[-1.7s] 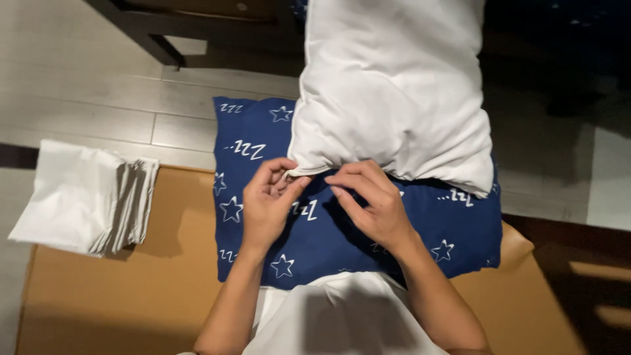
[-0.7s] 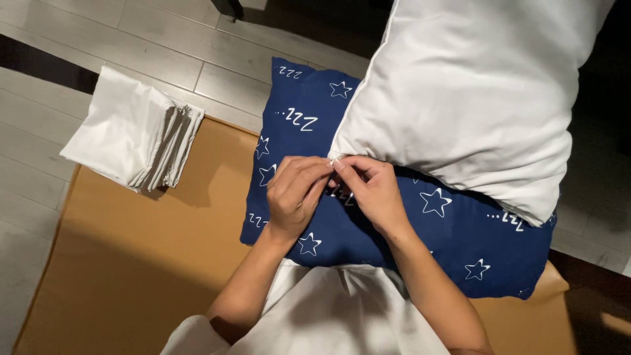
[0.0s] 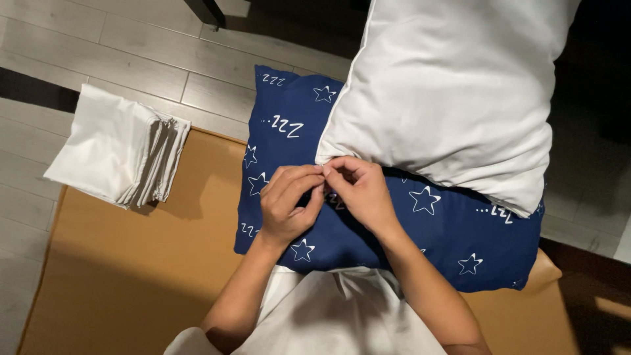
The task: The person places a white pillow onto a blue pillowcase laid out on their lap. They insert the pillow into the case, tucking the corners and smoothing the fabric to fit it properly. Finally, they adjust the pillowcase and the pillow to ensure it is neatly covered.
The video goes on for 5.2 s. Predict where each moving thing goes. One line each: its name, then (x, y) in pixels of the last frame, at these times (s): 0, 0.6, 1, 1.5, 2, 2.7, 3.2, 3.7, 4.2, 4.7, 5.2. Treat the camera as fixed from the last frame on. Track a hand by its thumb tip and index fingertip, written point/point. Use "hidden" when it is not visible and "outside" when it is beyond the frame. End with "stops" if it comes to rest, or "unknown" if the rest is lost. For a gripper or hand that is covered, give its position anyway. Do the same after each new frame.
white zippered pillowcase: (449, 97) (452, 93) (449, 88) (446, 90) (451, 88) (460, 86) (460, 91) (461, 84) (455, 80) (445, 80) (504, 49)
left hand: (320, 180)/(318, 175) (324, 151)/(320, 167) (311, 141)/(310, 159) (378, 189)/(378, 174) (386, 172)/(393, 163) (392, 173)/(395, 167) (440, 192)/(450, 183) (442, 177)/(442, 171) (408, 180)/(422, 168) (305, 150)/(310, 139) (384, 169)/(385, 176)
right hand: (326, 170)/(321, 171) (327, 170)/(335, 169) (368, 175)/(375, 176) (390, 179)/(396, 177) (389, 175)/(399, 176) (435, 191)/(442, 192) (450, 196)/(457, 197) (527, 209)/(530, 210) (542, 208)/(541, 213) (452, 207)/(471, 199) (413, 183)/(443, 154)

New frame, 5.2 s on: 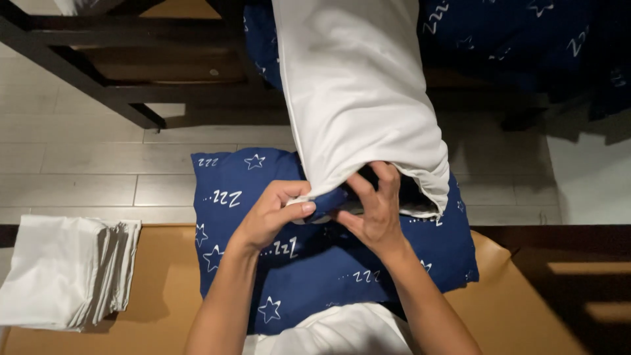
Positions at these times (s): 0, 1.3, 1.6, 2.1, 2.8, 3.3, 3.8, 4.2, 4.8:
white zippered pillowcase: (360, 94) (342, 88) (339, 89) (337, 88) (355, 80) (340, 90) (346, 73) (351, 74) (333, 81)
blue pillow with stars and Zzz print: (330, 201) (302, 194) (338, 200) (327, 212) (389, 180) (350, 218) (387, 177) (358, 205) (317, 202)
left hand: (306, 202)/(311, 208) (365, 186)/(370, 167) (365, 226)/(378, 213) (257, 163)/(253, 153) (299, 144)/(307, 145) (324, 150)/(315, 139) (279, 129)/(285, 129) (353, 209)/(348, 168) (355, 264)/(365, 216)
right hand: (336, 208)/(347, 178) (435, 185)/(432, 174) (445, 103)/(437, 122) (333, 230)/(344, 207) (398, 208)/(405, 181) (321, 253)/(297, 244) (415, 238)/(398, 218) (381, 230)/(379, 230) (380, 215)/(381, 192)

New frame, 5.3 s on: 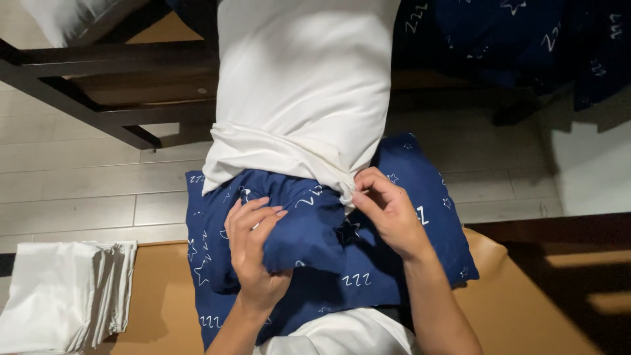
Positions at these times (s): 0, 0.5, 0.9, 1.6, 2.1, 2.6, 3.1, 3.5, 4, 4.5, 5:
white zippered pillowcase: (301, 94) (313, 96) (310, 100) (308, 87) (308, 93) (319, 104) (312, 102) (326, 105) (358, 88) (335, 115) (343, 115)
blue pillow with stars and Zzz print: (291, 217) (307, 232) (312, 240) (290, 222) (265, 220) (314, 243) (313, 246) (316, 247) (353, 255) (483, 284) (443, 249)
left hand: (297, 240)/(281, 214) (327, 287)/(323, 257) (342, 289)/(358, 266) (305, 279)/(292, 253) (216, 260)/(211, 237) (365, 304)/(384, 280) (248, 220)/(252, 200) (245, 145)/(259, 140) (299, 113)/(320, 95) (383, 150)/(374, 142) (331, 167)/(324, 168)
right hand: (354, 196)/(354, 193) (370, 149)/(380, 112) (375, 132)/(373, 110) (387, 81)/(374, 95) (368, 111)/(373, 113) (313, 138)/(327, 126) (321, 162)/(328, 134) (312, 267)/(319, 220) (432, 203)/(426, 195) (617, 228)/(573, 192) (501, 225)/(482, 196)

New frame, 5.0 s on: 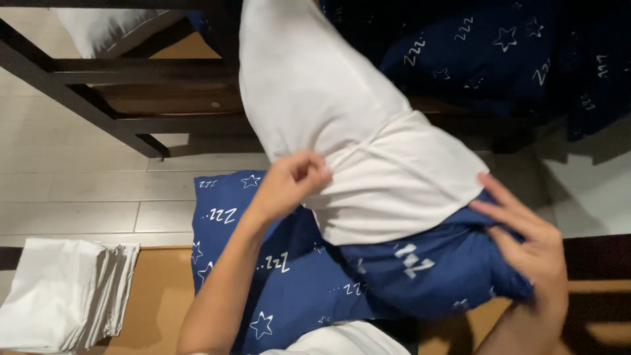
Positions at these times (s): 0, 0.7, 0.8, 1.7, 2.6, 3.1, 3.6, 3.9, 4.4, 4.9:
white zippered pillowcase: (343, 128) (355, 111) (354, 112) (342, 155) (330, 154) (312, 142) (303, 137) (307, 144) (292, 156) (282, 154)
blue pillow with stars and Zzz print: (434, 256) (458, 193) (456, 186) (392, 262) (362, 284) (375, 248) (381, 240) (394, 241) (380, 256) (370, 257)
left hand: (330, 175)/(324, 177) (333, 177)/(321, 175) (326, 168)/(322, 174) (285, 133)/(275, 135) (414, 156)/(398, 144) (323, 106)/(299, 113) (266, 197)/(257, 198) (256, 188)/(262, 194) (237, 145)/(224, 142) (285, 164)/(274, 162)
right hand: (488, 233)/(469, 205) (445, 230)/(447, 219) (462, 214)/(444, 200) (409, 316)/(409, 291) (357, 283)/(372, 276) (438, 233)/(445, 227) (330, 302)/(349, 242) (351, 266)/(331, 237) (377, 317)/(349, 294) (391, 182)/(396, 168)

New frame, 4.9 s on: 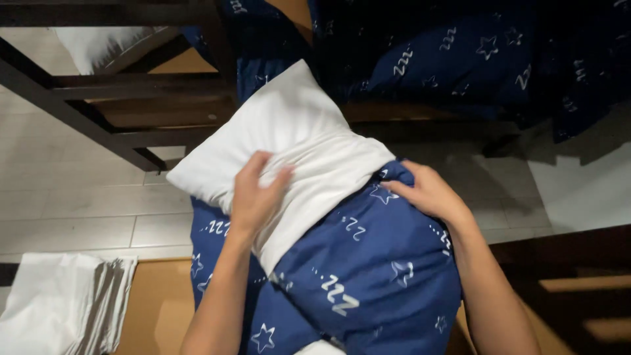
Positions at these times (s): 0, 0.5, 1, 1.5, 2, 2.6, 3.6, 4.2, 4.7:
white zippered pillowcase: (284, 160) (241, 107) (269, 186) (264, 193) (266, 197) (258, 200) (249, 209) (259, 167) (260, 183)
blue pillow with stars and Zzz print: (370, 261) (496, 105) (421, 198) (406, 204) (408, 205) (411, 218) (395, 232) (433, 174) (420, 183)
left hand: (287, 169)/(275, 167) (208, 176)/(199, 172) (305, 214)/(288, 212) (242, 221)/(252, 212) (274, 274)/(256, 257) (285, 215)/(263, 189) (225, 199)/(226, 177) (271, 209)/(248, 198) (272, 235)/(259, 225)
right hand: (389, 187)/(394, 173) (424, 159)/(406, 135) (351, 277)/(350, 250) (351, 206)/(360, 180) (376, 185)/(372, 177) (358, 258)/(358, 238) (361, 171)/(369, 163) (380, 228)/(374, 221) (353, 226)/(365, 184)

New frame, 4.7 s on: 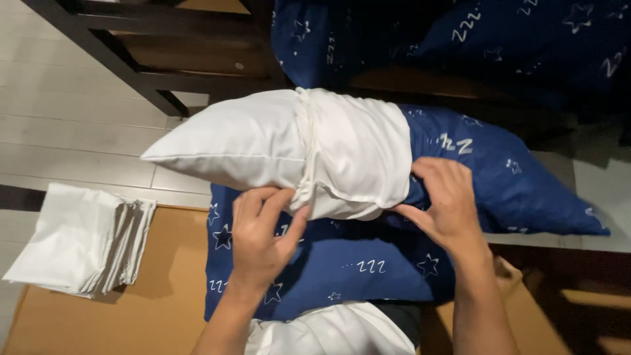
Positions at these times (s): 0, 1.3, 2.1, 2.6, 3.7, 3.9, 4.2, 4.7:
white zippered pillowcase: (296, 150) (299, 171) (295, 179) (291, 185) (291, 198) (297, 187) (291, 180) (332, 67)
blue pillow with stars and Zzz print: (478, 173) (448, 168) (449, 184) (451, 194) (449, 202) (458, 203) (454, 203) (601, 111)
left hand: (303, 207)/(291, 195) (263, 236)/(250, 226) (271, 183)/(255, 173) (233, 215)/(235, 204) (245, 137)/(236, 113) (264, 245)/(248, 217) (197, 218)/(185, 211) (272, 130)/(232, 97)
right hand: (389, 209)/(412, 165) (429, 217)/(414, 193) (397, 261)/(383, 231) (381, 109)/(384, 108) (387, 141)/(383, 126) (396, 125)/(392, 118) (401, 127)/(397, 119) (440, 174)/(446, 172)

